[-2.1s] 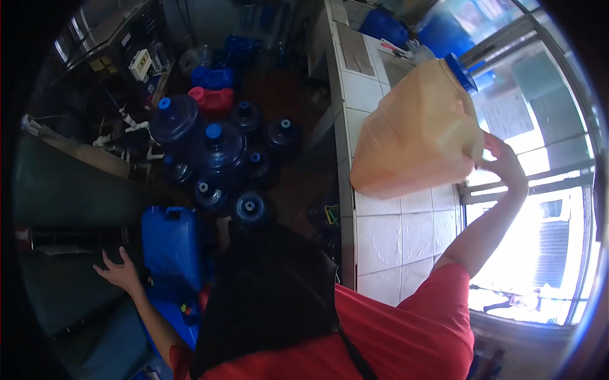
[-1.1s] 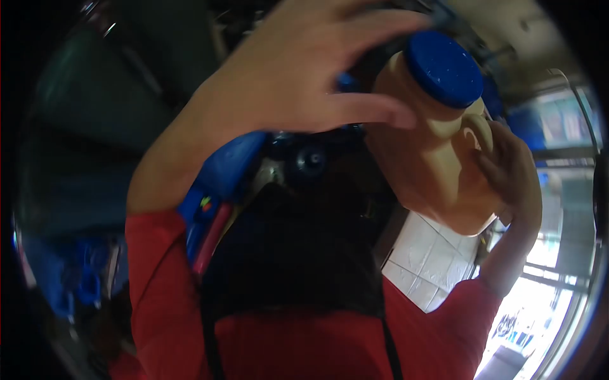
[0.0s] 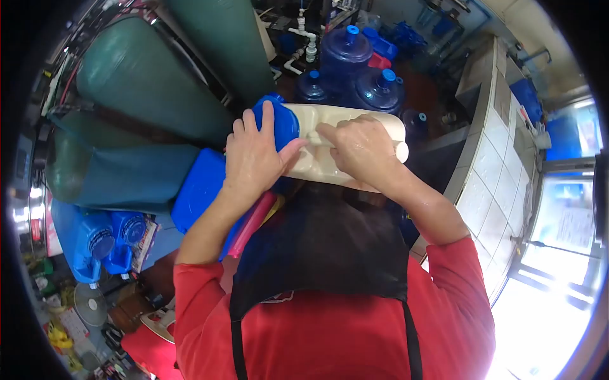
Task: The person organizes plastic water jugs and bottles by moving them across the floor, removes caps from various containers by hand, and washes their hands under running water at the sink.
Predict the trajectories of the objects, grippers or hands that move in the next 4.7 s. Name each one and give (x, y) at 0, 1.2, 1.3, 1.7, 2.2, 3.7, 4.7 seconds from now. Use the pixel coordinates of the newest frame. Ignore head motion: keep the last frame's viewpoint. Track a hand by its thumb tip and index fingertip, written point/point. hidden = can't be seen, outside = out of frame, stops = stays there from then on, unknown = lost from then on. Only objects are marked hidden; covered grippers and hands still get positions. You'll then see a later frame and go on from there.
cream plastic jug with blue cap: (328, 144) (337, 144) (338, 146) (340, 139) (305, 113) (266, 120) (324, 118)
left hand: (301, 143)/(267, 108) (303, 155)/(285, 118) (300, 157)/(282, 120) (276, 163)/(307, 135) (229, 224)/(197, 202) (221, 234)/(192, 226) (400, 178)/(408, 173)
right hand: (337, 143)/(335, 138) (345, 153)/(336, 143) (344, 156)/(336, 146) (350, 149)/(345, 137) (354, 95)/(351, 91) (305, 93)/(309, 92) (460, 213)/(478, 215)

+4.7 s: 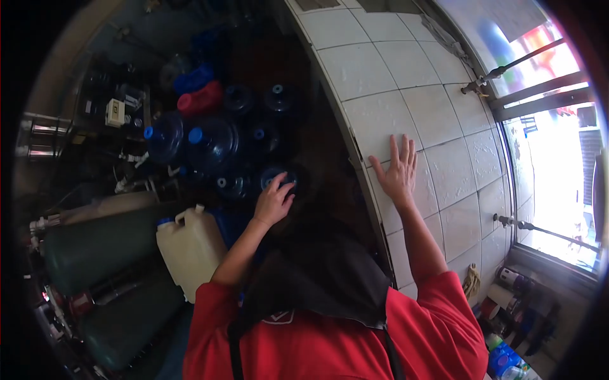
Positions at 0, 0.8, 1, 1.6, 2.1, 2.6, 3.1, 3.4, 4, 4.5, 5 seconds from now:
round translucent blue water bottle: (278, 99) (278, 99) (278, 99) (271, 108) (271, 62) (260, 34) (241, 23) (231, 16) outside outside (252, 6)
left hand: (291, 197)/(293, 185) (289, 116)/(286, 107) (283, 105)/(278, 94) (280, 108)/(276, 103) (267, 60)/(256, 57) (254, 28)/(246, 25) (236, 21)/(230, 21) (226, 17)/(221, 17) outside outside (241, 10)/(252, 6)
right hand: (373, 158)/(395, 135) (373, 157)/(396, 135) (370, 161)/(393, 141) (371, 163)/(394, 143) (371, 159)/(394, 141) (370, 156)/(392, 137) (377, 71)/(396, 88) (371, 74)/(397, 94) unknown

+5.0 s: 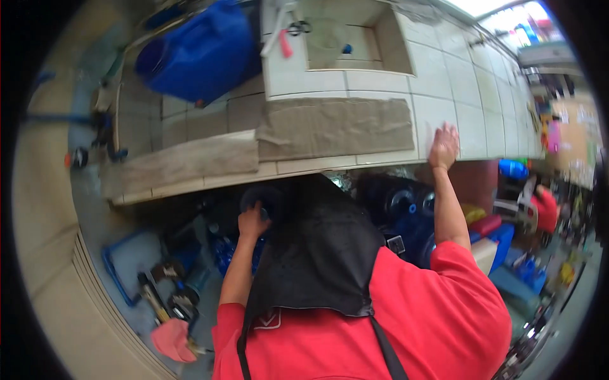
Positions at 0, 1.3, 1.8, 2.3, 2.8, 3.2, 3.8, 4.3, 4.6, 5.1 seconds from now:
round translucent blue water bottle: (264, 203) (322, 206) (360, 191) (375, 182) (373, 183) (380, 193) hidden hidden hidden hidden
blue wide-mouth plastic jug: (200, 55) (200, 55) (200, 55) (200, 55) (200, 55) (200, 55) (200, 55) (185, 63) (170, 69) (172, 61)
left hand: (267, 219)/(258, 202) (313, 217)/(320, 198) (373, 184)/(394, 169) (365, 165)/(385, 143) (366, 167)/(386, 144) (369, 175)/(381, 148) (171, 55)/(151, 29) (150, 71)/(144, 38) (136, 81)/(133, 48) (148, 64)/(135, 46)
right hand: (436, 129)/(446, 122) (307, 220)/(323, 198) (349, 194)/(364, 187) (375, 187)/(379, 182) (369, 189)/(376, 184) (358, 221)/(365, 221) (217, 128)/(220, 105) unknown

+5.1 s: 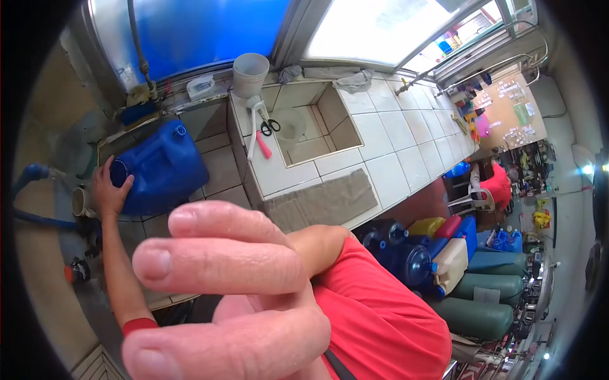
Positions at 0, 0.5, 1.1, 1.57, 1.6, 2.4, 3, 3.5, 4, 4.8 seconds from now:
blue wide-mouth plastic jug: (160, 171) (160, 164) (163, 164) (162, 164) (162, 164) (163, 165) (181, 138) (172, 144) stops
left hand: (134, 174)/(116, 152) (131, 169)/(111, 155) (129, 169)/(110, 153) (131, 169)/(111, 153) (131, 169)/(111, 153) (131, 170)/(111, 155) (162, 135)/(142, 120) (103, 194)/(106, 178) (93, 187)/(95, 180) (131, 223)/(124, 220)
right hand: (110, 293)/(139, 315) outside/(369, 351) outside/(421, 361) (193, 307)/(355, 327) (196, 297)/(352, 321) (299, 192)/(344, 217) (174, 143)/(168, 173) (106, 180)/(104, 186) (94, 183)/(91, 188) (194, 215)/(194, 207)

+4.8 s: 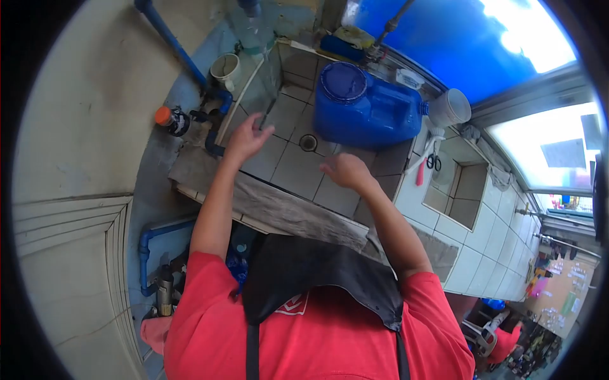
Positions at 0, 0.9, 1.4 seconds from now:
left hand: (267, 128)/(260, 119) (274, 162)/(268, 161) (274, 160)/(267, 160)
right hand: (328, 172)/(331, 165) (477, 345)/(495, 332) (425, 329)/(436, 321)

